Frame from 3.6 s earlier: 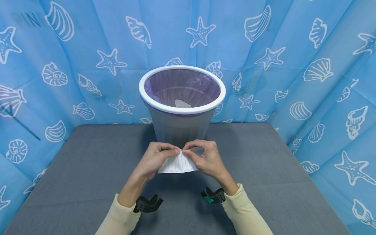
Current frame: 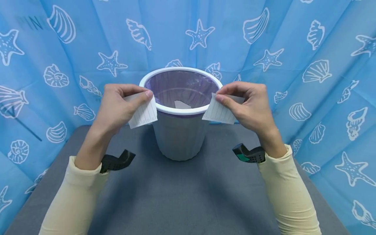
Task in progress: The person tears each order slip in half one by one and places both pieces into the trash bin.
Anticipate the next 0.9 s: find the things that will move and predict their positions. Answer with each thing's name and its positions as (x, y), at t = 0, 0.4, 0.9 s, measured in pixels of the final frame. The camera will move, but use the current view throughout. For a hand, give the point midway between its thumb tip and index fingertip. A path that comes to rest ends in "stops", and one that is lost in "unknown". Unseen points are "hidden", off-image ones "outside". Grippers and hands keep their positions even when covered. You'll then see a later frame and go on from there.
white paper order slip half: (143, 111) (153, 69) (164, 54)
white paper order slip half: (221, 110) (213, 75) (204, 61)
left hand: (155, 94) (166, 52) (174, 39)
right hand: (221, 97) (211, 60) (201, 46)

